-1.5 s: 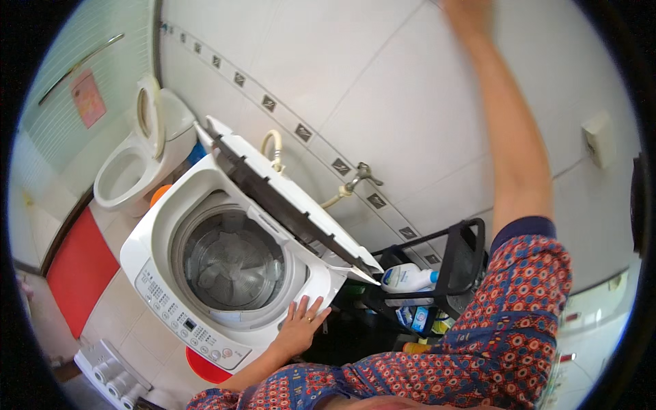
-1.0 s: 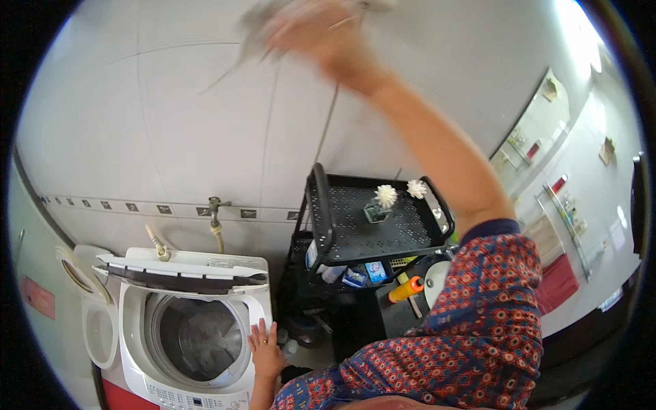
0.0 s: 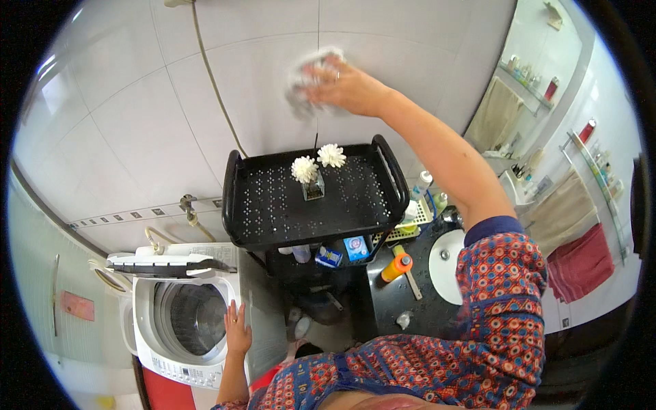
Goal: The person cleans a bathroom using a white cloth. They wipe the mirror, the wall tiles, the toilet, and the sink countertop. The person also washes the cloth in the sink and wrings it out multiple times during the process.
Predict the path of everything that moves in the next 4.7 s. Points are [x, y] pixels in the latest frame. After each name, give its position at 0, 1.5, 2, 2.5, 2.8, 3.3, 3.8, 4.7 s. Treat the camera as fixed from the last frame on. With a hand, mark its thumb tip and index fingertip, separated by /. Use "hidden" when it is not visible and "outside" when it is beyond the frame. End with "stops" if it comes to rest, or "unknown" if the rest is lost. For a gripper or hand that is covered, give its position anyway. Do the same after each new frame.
white cloth: [311, 80] [406, 57] [434, 121] [458, 266] [423, 325] [491, 241] [556, 100] [569, 62]
left hand: [245, 330]/[242, 306] [242, 327]/[240, 303] [242, 326]/[239, 302] [245, 322]/[243, 302] [355, 335]/[358, 317] [505, 255]/[499, 236] [476, 114]/[491, 81] unknown
right hand: [340, 76]/[317, 70] [405, 82]/[397, 67] [442, 132]/[438, 125] [489, 241]/[465, 242] [432, 299]/[412, 304] [508, 228]/[490, 225] [570, 92]/[572, 84] [558, 50]/[561, 46]

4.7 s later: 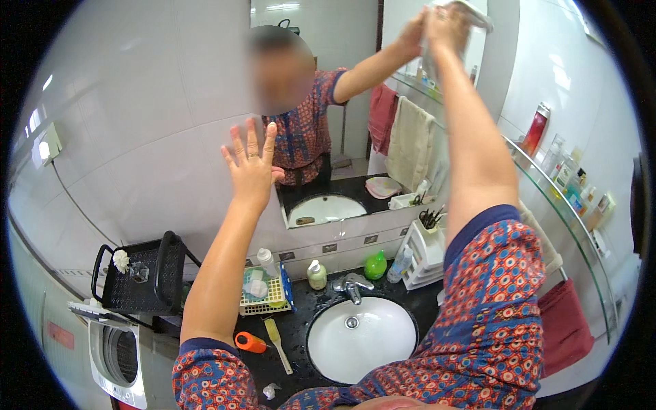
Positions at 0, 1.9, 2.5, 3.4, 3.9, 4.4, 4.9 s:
white cloth: [456, 26] [444, 26] [430, 75] [300, 116] [348, 201] [377, 189] [404, 177]
right hand: [428, 17]/[435, 8] outside [414, 70]/[430, 58] [297, 90]/[306, 69] [359, 212]/[355, 197] [413, 66]/[434, 59] [415, 163]/[435, 166]

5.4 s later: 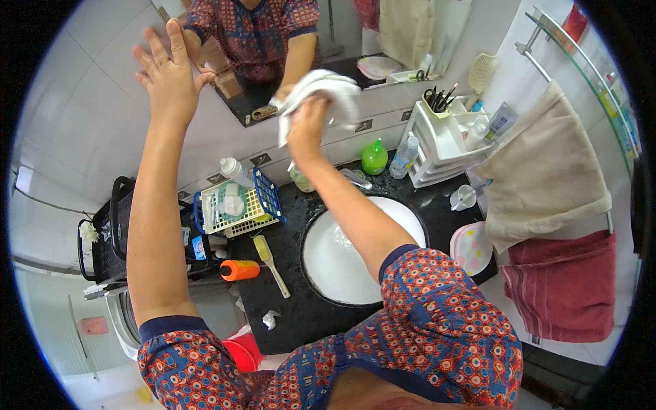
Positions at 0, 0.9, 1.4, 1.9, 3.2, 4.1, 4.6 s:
white cloth: [320, 98] [281, 116] [400, 49] [284, 47] [329, 220] [264, 144] [312, 133]
left hand: [211, 65]/[176, 20] [216, 62]/[181, 17] [208, 67]/[172, 20] [211, 66]/[178, 19] [323, 217]/[325, 211] [313, 287]/[307, 281] [312, 299]/[299, 291]
right hand: [292, 114]/[311, 91] [272, 124]/[268, 119] [388, 48]/[413, 33] [268, 76]/[260, 67] [338, 200]/[334, 181] [278, 150]/[271, 137] [326, 138]/[328, 121]

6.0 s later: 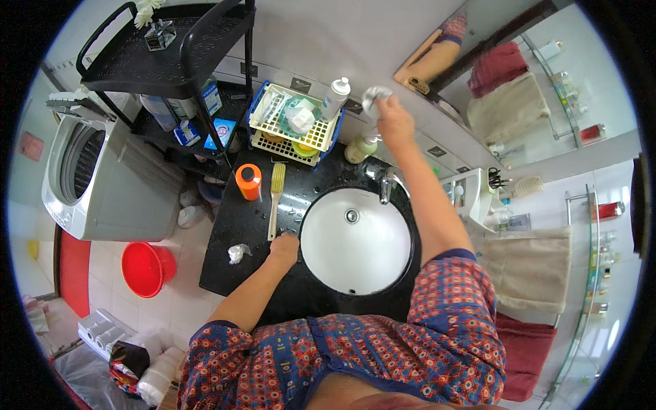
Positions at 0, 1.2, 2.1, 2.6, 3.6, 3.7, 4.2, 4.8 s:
white cloth: [374, 100] [277, 21] [276, 286] [145, 349] [48, 329] [43, 324] hidden hidden
left hand: [289, 249]/[289, 242] [296, 252]/[294, 246] [222, 356]/[221, 352] [153, 370]/[151, 365] unknown
right hand: [384, 114]/[378, 104] [284, 52]/[274, 46] [291, 269]/[277, 274] [146, 341]/[134, 342] [43, 320]/[40, 318] unknown

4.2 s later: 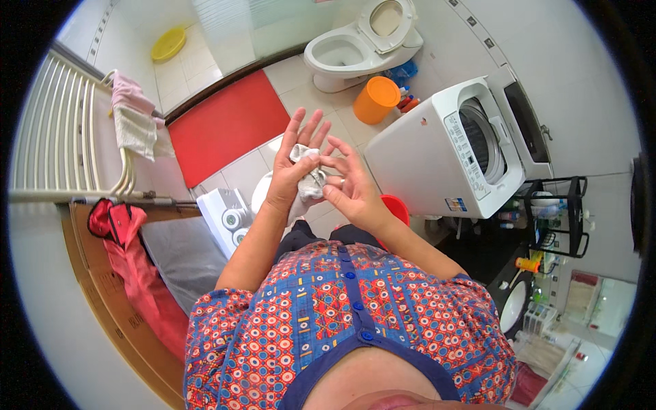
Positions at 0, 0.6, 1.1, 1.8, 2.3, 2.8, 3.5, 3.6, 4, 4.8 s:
white cloth: [309, 176] [324, 139] [337, 92] [467, 59] [420, 27] [451, 19] outside outside [600, 69] hidden
left hand: [323, 158]/[306, 109] [335, 119]/[335, 77] [349, 73]/[340, 48] [468, 71]/[485, 68] [449, 14]/[457, 13] [429, 8]/[445, 4] [400, 26]/[405, 19] [417, 34]/[424, 31] [379, 28]/[381, 28] [390, 26]/[388, 29]
right hand: [328, 187]/[327, 147] [360, 96]/[362, 91] [406, 144]/[409, 146] [439, 86]/[447, 80] [420, 46]/[418, 49] [467, 20]/[469, 25] outside outside unknown

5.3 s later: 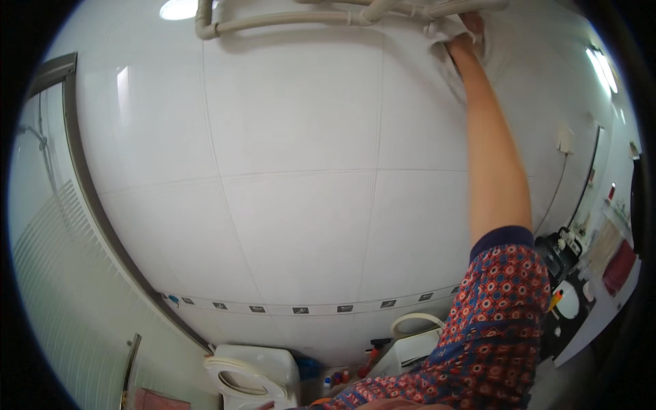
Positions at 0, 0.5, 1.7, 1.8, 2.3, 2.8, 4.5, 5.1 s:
white cloth: [456, 49] [380, 84] [188, 148] [181, 94] [152, 235] [121, 160] [244, 184] [251, 161]
left hand: [272, 402]/[267, 395] [285, 398]/[281, 385] outside outside outside outside outside outside
right hand: [452, 22]/[459, 2] [372, 48]/[371, 24] [179, 145]/[159, 137] [163, 68]/[160, 43] [145, 234]/[140, 233] [92, 157]/[92, 137] [221, 203]/[207, 188] [219, 140]/[213, 119]

